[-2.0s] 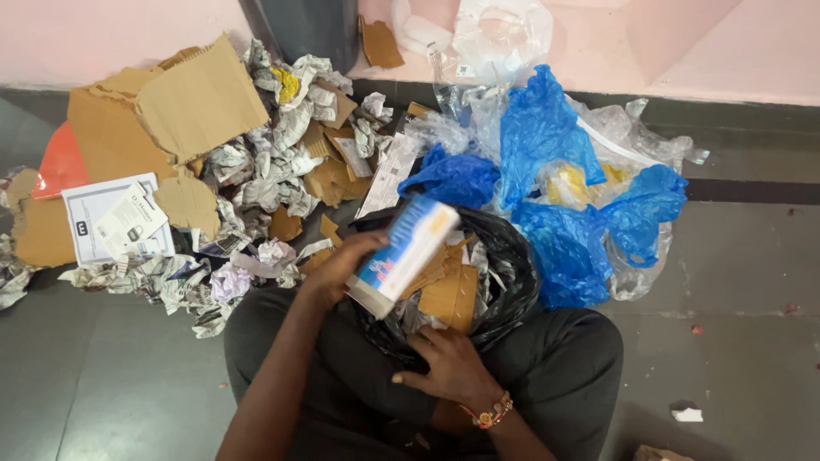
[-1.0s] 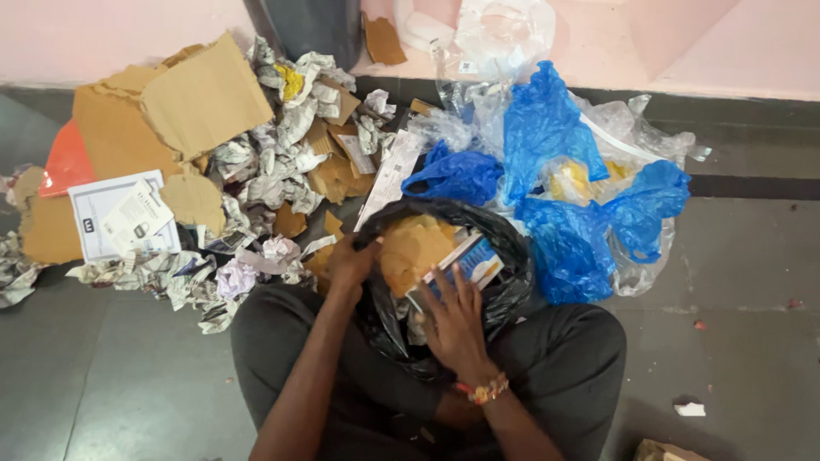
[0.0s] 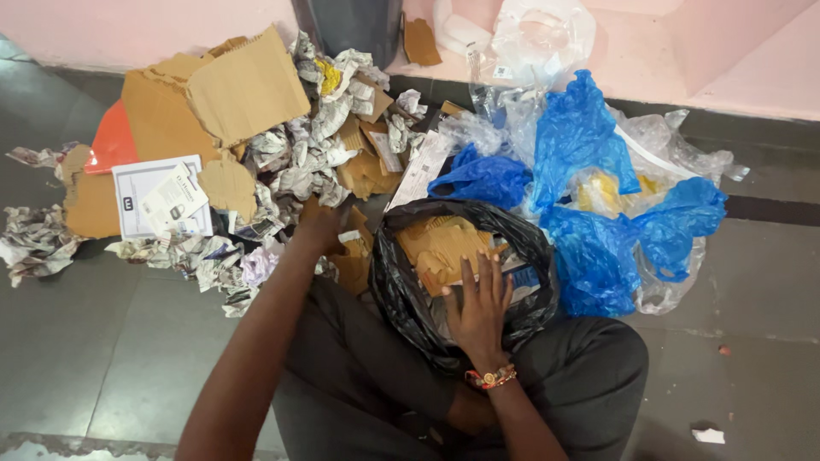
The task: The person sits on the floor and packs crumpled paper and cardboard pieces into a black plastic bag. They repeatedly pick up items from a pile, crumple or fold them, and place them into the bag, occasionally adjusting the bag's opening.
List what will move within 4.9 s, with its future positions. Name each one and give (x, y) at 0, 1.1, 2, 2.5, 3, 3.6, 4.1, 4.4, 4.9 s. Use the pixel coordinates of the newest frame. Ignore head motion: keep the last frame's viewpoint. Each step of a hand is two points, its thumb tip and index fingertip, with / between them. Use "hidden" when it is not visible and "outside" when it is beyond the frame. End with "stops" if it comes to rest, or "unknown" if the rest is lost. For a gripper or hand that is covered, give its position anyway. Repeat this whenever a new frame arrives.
blue and white carton: (512, 275) (501, 272) (513, 269) (516, 279) (518, 289) (526, 291) stops
torn brown cardboard pieces: (351, 260) (355, 239) (349, 246) (322, 216) (413, 294) (422, 293) (474, 275) (457, 277) (449, 270)
left hand: (345, 253)/(345, 205) (359, 228)/(357, 214) (368, 233)/(368, 223) (308, 185)/(290, 180) (414, 247)/(407, 209) (414, 248)/(408, 224) (398, 219)/(384, 200) (411, 230)/(393, 214) (386, 207)/(383, 204)
right hand: (447, 288)/(464, 259) (461, 281)/(479, 260) (456, 284)/(471, 261) (461, 288)/(474, 273) (472, 295)/(483, 279) (424, 331)/(459, 284) (493, 283)/(513, 256) (459, 262)/(471, 239) (431, 290)/(422, 262)

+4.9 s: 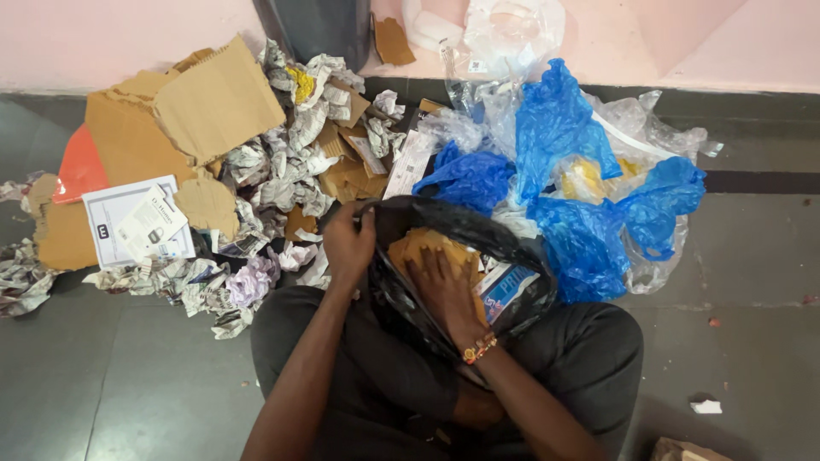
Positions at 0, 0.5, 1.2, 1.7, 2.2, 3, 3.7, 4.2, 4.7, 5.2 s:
torn brown cardboard pieces: (438, 266) (435, 267) (447, 270) (453, 261) (461, 272) (498, 326) stops
crumpled newspaper wad: (309, 119) (309, 119) (309, 119) (309, 119) (308, 85) (390, 212) (493, 237) (504, 269) (461, 267) (478, 258)
bunch of crumpled paper and cardboard: hidden hidden (306, 145) (310, 150) (307, 139) (342, 199) (338, 237) (322, 231) (316, 228) (354, 243)
left hand: (370, 208)/(367, 204) (381, 211)/(375, 207) (338, 164)/(298, 121) (321, 168)/(310, 126) (297, 153)/(287, 116) (360, 245)/(361, 223) (318, 234)/(310, 219) (290, 239)/(288, 224) (269, 237)/(280, 224) (331, 244)/(328, 228)
right hand: (424, 286)/(413, 259) (422, 285)/(421, 252) (481, 270)/(493, 249) (476, 267)/(484, 248) (476, 273)/(485, 254) (389, 259)/(425, 197) (509, 241)/(495, 231) (507, 270)/(520, 247) (471, 292)/(479, 254) (485, 284)/(483, 266)

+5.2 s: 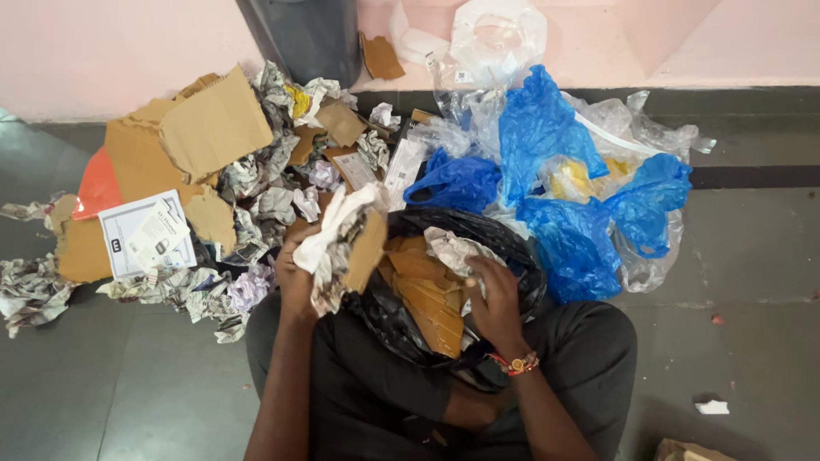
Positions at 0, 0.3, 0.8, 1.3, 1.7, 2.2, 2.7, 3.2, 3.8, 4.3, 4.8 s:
black plastic bag: (448, 289) (448, 289) (448, 289) (447, 290) (446, 285) (447, 278) (447, 270) stops
crumpled newspaper wad: (459, 252) (487, 265) (491, 252) (470, 254) (481, 236) stops
bunch of crumpled paper and cardboard: (343, 243) (407, 279) (459, 262) (430, 296) (418, 292) (410, 276) stops
small crumpled newspaper ball: (329, 285) (329, 285) (329, 285) (329, 285) (329, 285) (329, 285) (329, 285) (330, 254) (331, 215) (342, 251) (448, 230)
left hand: (321, 245)/(319, 230) (389, 281)/(385, 259) (438, 299)/(428, 253) (370, 246)/(351, 239) (364, 255)/(363, 250) (360, 250)/(362, 241) (299, 208)/(297, 208) (358, 285)/(350, 277) (323, 209)/(316, 211) (332, 241)/(346, 236) (307, 222)/(327, 226)
right hand: (469, 278)/(468, 261) (456, 311)/(478, 254) (490, 277)/(492, 262) (496, 273)/(495, 255) (412, 326)/(418, 272) (399, 290)/(400, 259) (441, 282)/(442, 255) (472, 272)/(473, 252) (477, 269)/(477, 251) (391, 298)/(415, 254) (439, 251)/(448, 227)

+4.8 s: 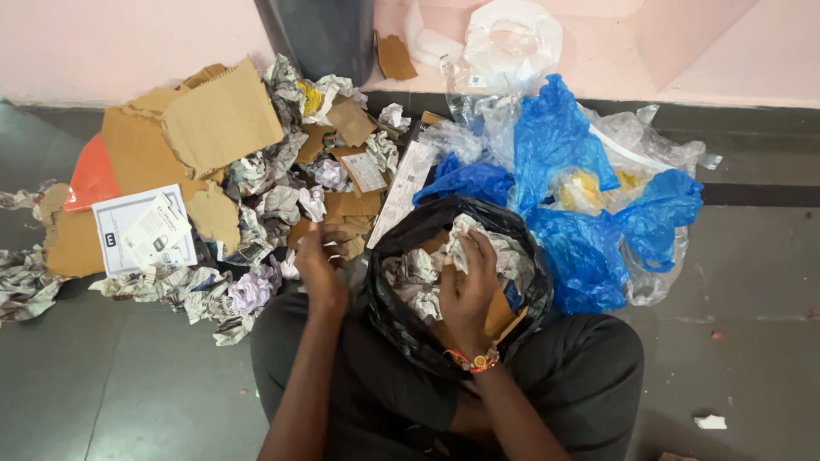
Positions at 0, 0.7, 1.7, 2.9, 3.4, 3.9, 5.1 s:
small crumpled newspaper ball: (464, 243) (433, 257) (443, 233) stops
cardboard piece with white label: (363, 172) (358, 168) (367, 175) (436, 285) (427, 274) (433, 269) (437, 270)
left hand: (312, 225)/(332, 229) (358, 197)/(344, 168) (351, 216)/(346, 209) (384, 240)/(377, 237) (374, 236)/(375, 237) (373, 226)/(376, 231) (330, 207)/(322, 190)
right hand: (448, 261)/(459, 238) (406, 292)/(418, 255) (434, 301)/(449, 267) (461, 289)/(467, 272) (396, 289)/(394, 253) (399, 293)/(408, 245) (466, 278)/(478, 255)

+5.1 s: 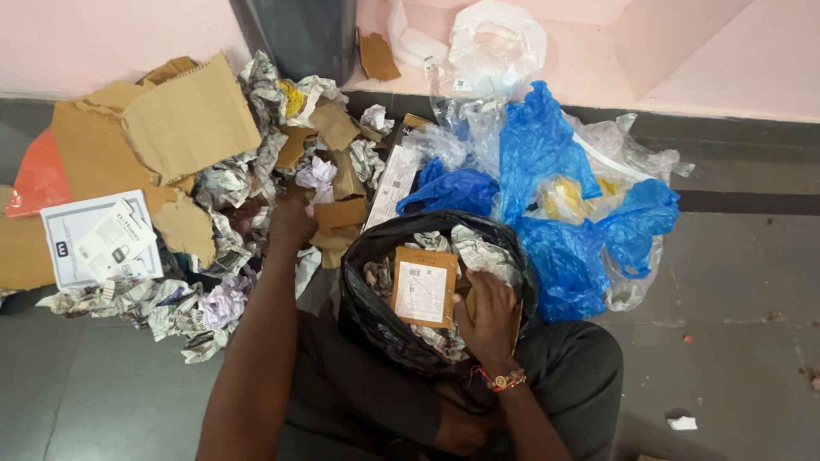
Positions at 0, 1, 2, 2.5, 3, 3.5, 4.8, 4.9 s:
torn brown cardboard pieces: (504, 344) (504, 344) (535, 340) (530, 348) (514, 317) (504, 313) (491, 312) (491, 312)
cardboard piece with white label: (423, 287) (423, 287) (423, 287) (423, 287) (423, 287) (423, 287) (398, 289) (398, 288)
small crumpled white paper: (307, 207) (459, 328) (490, 300) (490, 297) hidden hidden (535, 310) (535, 310)
left hand: (314, 216)/(304, 197) (456, 336)/(450, 300) (511, 357)/(509, 315) (508, 324)/(519, 302) (495, 304)/(487, 281) (480, 299)/(475, 275) (357, 282)/(350, 271) (354, 287)/(350, 274)
right hand: (457, 296)/(469, 272) (447, 325)/(461, 298) (535, 296)/(536, 289) (525, 309)/(549, 297) (579, 307)/(570, 307) (578, 308)/(572, 309) (384, 310)/(390, 270) (385, 312)/(394, 270)

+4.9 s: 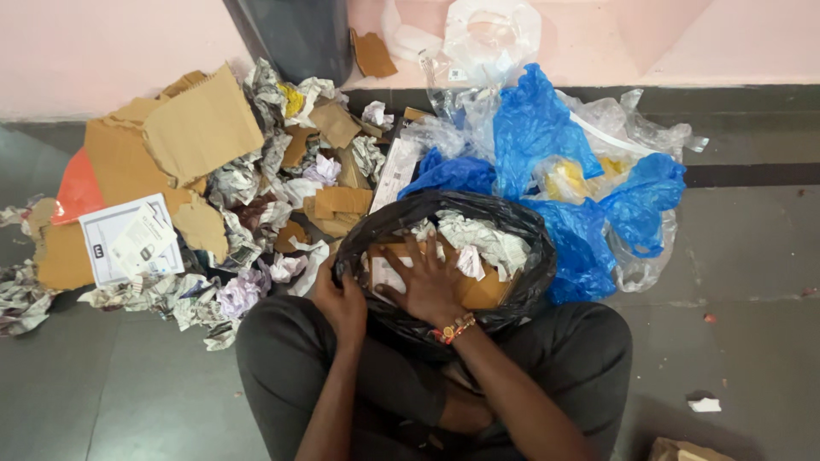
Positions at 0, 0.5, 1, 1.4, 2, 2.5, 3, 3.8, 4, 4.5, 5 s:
flat brown cardboard scraps: (338, 209) (338, 209) (338, 209) (345, 205) (332, 177) (369, 232) (391, 257) (423, 263) (425, 266) (433, 269) (438, 264)
left hand: (344, 266)/(340, 254) (350, 263)/(344, 251) (312, 205)/(297, 201) (330, 206)/(307, 197) (328, 177)/(323, 175) (345, 221)/(343, 211) (355, 226)/(362, 236) (332, 219)/(328, 212) (367, 245)/(333, 236) (344, 268)/(332, 242) (330, 247)/(323, 234)
right hand: (378, 291)/(386, 252) (383, 290)/(390, 248) (445, 283)/(442, 264) (471, 272)/(471, 262) (465, 276)/(465, 268) (464, 286)/(464, 279) (470, 284)/(467, 276) (466, 282)/(468, 272) (439, 283)/(446, 261) (414, 298)/(388, 264) (416, 309)/(403, 268)

